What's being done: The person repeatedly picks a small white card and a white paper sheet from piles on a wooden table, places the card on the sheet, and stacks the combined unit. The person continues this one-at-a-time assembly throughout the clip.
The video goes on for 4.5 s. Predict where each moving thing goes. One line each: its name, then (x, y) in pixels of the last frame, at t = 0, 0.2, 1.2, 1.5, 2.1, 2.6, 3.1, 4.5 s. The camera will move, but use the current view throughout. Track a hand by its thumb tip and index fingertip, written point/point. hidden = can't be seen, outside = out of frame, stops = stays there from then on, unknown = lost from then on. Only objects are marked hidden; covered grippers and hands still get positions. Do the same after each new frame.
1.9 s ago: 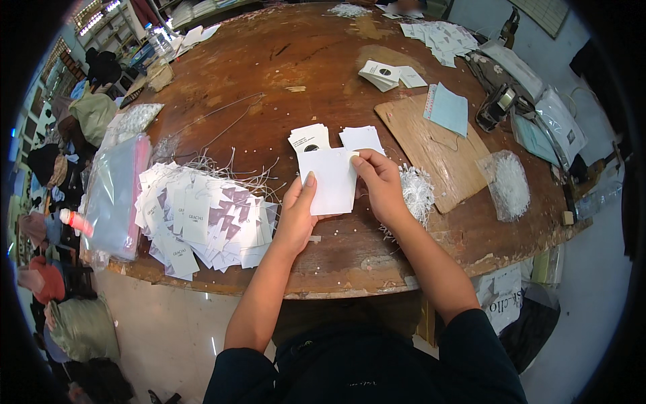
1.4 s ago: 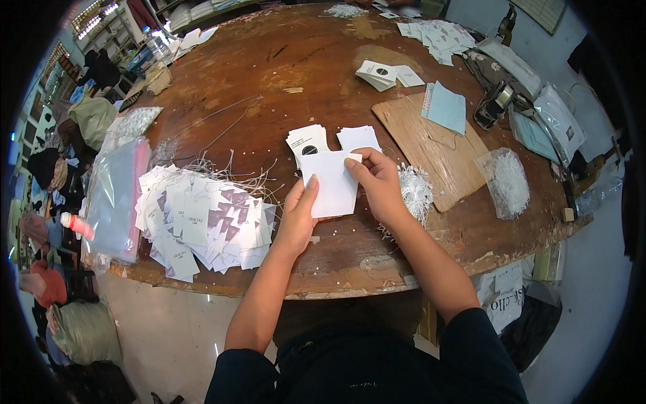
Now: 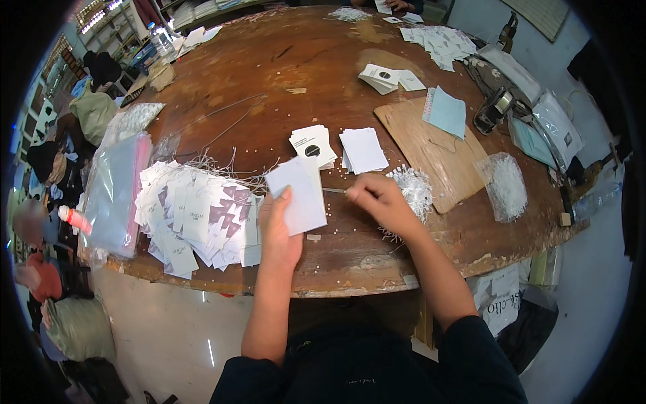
white tag card paired with paper sheet: (299, 195) (305, 199) (331, 207) (335, 207) (301, 208) (209, 208) stops
small white paper sheet: (363, 149) (363, 149) (363, 149) (363, 149) (363, 149) (363, 149) (368, 146) (362, 136)
thin white tag string: (335, 191) (381, 168) (351, 187) (350, 185) (349, 181) hidden hidden hidden
left hand: (289, 191)/(295, 179) (294, 192)/(295, 182) (330, 209)/(326, 200) (336, 213)/(331, 201) (298, 232)/(305, 221) (295, 185)/(274, 159) (323, 166)/(303, 131) (326, 170)/(311, 140)
right hand: (351, 193)/(355, 195) (390, 162)/(394, 176) (351, 189)/(353, 191) (351, 189)/(352, 189) (377, 165)/(379, 175) (357, 172)/(376, 156) (360, 171)/(375, 155) (360, 175)/(371, 154)

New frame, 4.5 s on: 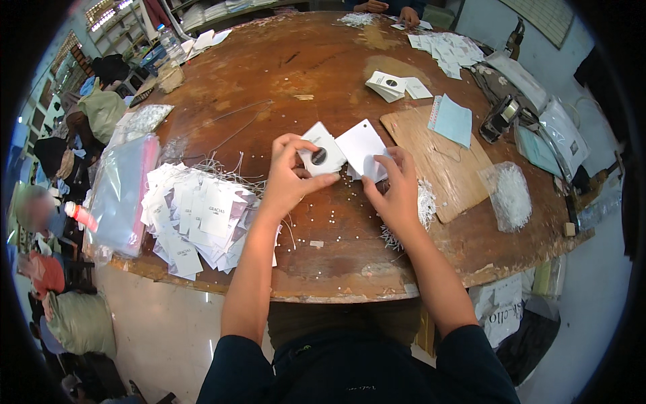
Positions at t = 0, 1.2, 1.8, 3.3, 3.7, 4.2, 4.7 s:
white card with black circle logo: (320, 149) (332, 152) (360, 157) (353, 173) (335, 187) (350, 229) (376, 237)
small white paper sheet: (362, 147) (348, 174) (334, 176) (327, 183) (310, 198) (319, 238) (347, 241)
left hand: (330, 178)/(316, 147) (351, 198)/(337, 140) (329, 163)/(325, 149) (322, 171)/(323, 161) (304, 188)/(303, 180) (320, 225)/(322, 215) (341, 226)/(349, 216)
right hand: (365, 183)/(375, 162) (364, 180)/(358, 176) (358, 185)/(354, 181) (396, 167)/(394, 162) (389, 198)/(390, 191) (394, 185)/(393, 177) (359, 217)/(354, 203)

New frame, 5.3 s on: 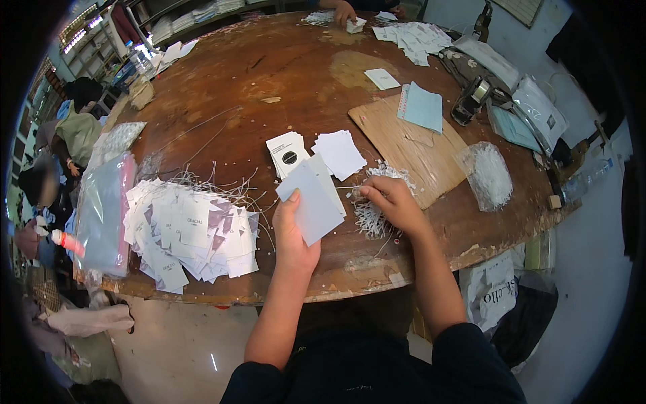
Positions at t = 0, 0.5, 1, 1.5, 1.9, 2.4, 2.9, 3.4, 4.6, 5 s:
white card with black circle logo: (325, 178) (337, 203) (327, 213) (298, 219) (190, 210) (194, 222) stops
small white paper sheet: (312, 203) (317, 218) (316, 216) (325, 240) hidden hidden hidden hidden hidden hidden
white card with black circle logo: (288, 153) (288, 153) (288, 153) (288, 153) (288, 153) (288, 153) (288, 153) (285, 151) (273, 159) (272, 151)
small white paper sheet: (340, 155) (340, 155) (340, 155) (340, 155) (340, 155) (340, 155) (340, 155) (332, 150) (313, 144) (289, 167)
thin white tag string: (346, 188) (353, 187) (330, 188) (329, 196) hidden hidden hidden hidden hidden hidden
left hand: (288, 193)/(298, 181) (308, 209)/(305, 198) (320, 220)/(314, 206) (308, 242)/(313, 230) (205, 207)/(187, 193) (305, 176)/(278, 140) (303, 177)/(277, 137) (301, 174)/(275, 134) (272, 157)/(279, 148) (289, 158)/(296, 150)
right hand: (362, 191)/(368, 193) (361, 181)/(366, 184) (331, 194)/(335, 193) (330, 180)/(338, 192) (339, 161)/(351, 154) (339, 175)/(357, 160) (338, 179)/(356, 160) (340, 173)/(355, 161) (337, 165)/(334, 156) (318, 187)/(321, 162)

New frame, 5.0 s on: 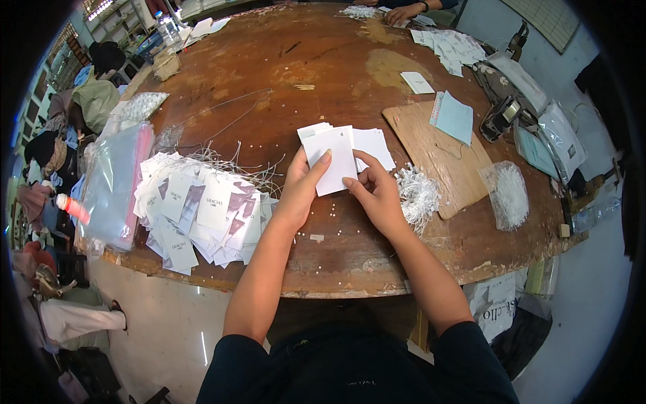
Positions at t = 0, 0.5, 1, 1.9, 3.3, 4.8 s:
white card with black circle logo: (315, 140) (361, 155) (361, 153) (364, 153) (352, 156) (331, 187)
small white paper sheet: (332, 160) (338, 169) (336, 168) (339, 171) (324, 165) (315, 208)
left hand: (322, 149)/(328, 142) (329, 153)/(336, 146) (326, 152)/(334, 149) (329, 155)/(336, 148) (326, 155)/(325, 145) (308, 198)/(308, 186)
right hand: (345, 182)/(351, 157) (360, 167)/(354, 168) (360, 167)/(353, 169) (364, 167)/(355, 165) (388, 156)/(386, 152) (394, 187)/(394, 179)

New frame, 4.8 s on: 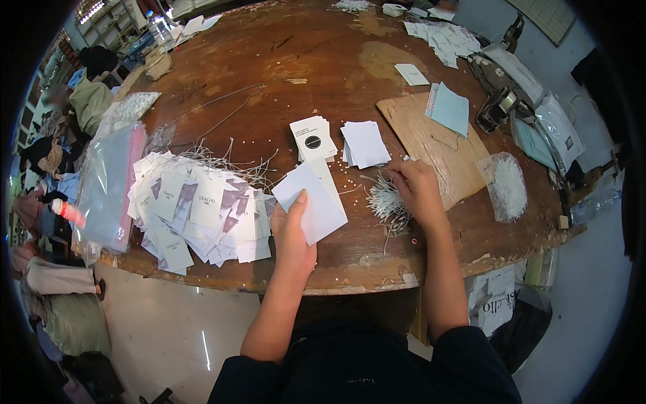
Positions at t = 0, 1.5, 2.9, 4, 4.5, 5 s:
white card with black circle logo: (325, 181) (336, 190) (337, 202) (183, 191) (177, 189) (177, 189)
small white paper sheet: (310, 203) (324, 217) (348, 227) hidden hidden hidden
white card with black circle logo: (312, 138) (312, 138) (312, 138) (312, 138) (312, 138) (328, 128)
thin white tag string: (386, 170) (342, 195) (353, 186) hidden hidden hidden
left hand: (302, 193)/(302, 181) (325, 211)/(321, 200) (333, 223)/(342, 206) (215, 206)/(208, 183) (322, 158)/(302, 129) (324, 158)/(305, 124)
right hand: (390, 180)/(390, 172) (349, 196)/(350, 189) (355, 194)/(350, 197) (372, 160)/(376, 161) (358, 171)/(372, 154) (361, 170)/(373, 154)

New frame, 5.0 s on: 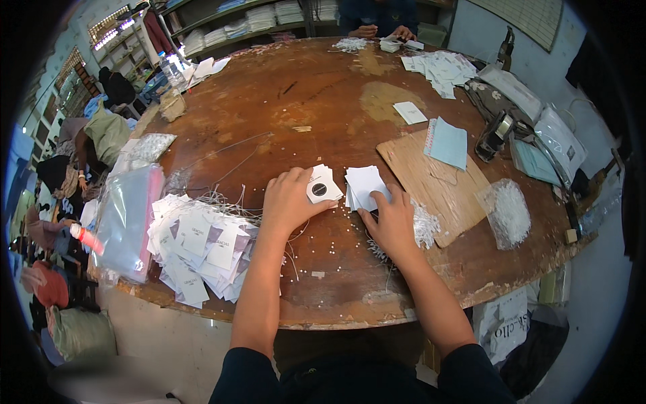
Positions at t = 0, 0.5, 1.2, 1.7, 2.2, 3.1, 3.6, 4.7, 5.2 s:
white card with black circle logo: (321, 186) (312, 182) (315, 198) (323, 178) (332, 182) (320, 185) (320, 211) (297, 223) (320, 227)
small white paper sheet: (366, 187) (366, 187) (364, 190) (326, 207) (327, 206) (317, 207) (313, 236) (300, 252) (322, 254)
left hand: (329, 203)/(310, 172) (323, 201)/(311, 172) (312, 202)/(302, 183) (307, 200)/(310, 184) (322, 205)/(313, 185) (307, 201)/(295, 183) (306, 231)/(294, 207) (292, 251)/(287, 228) (320, 251)/(309, 230)
right hand: (364, 212)/(375, 196) (367, 212)/(375, 196) (368, 210)/(376, 195) (338, 238)/(340, 215) (335, 239)/(337, 212) (393, 224)/(391, 212) (400, 215)/(397, 208) (355, 233)/(357, 245) (341, 236)/(342, 232)

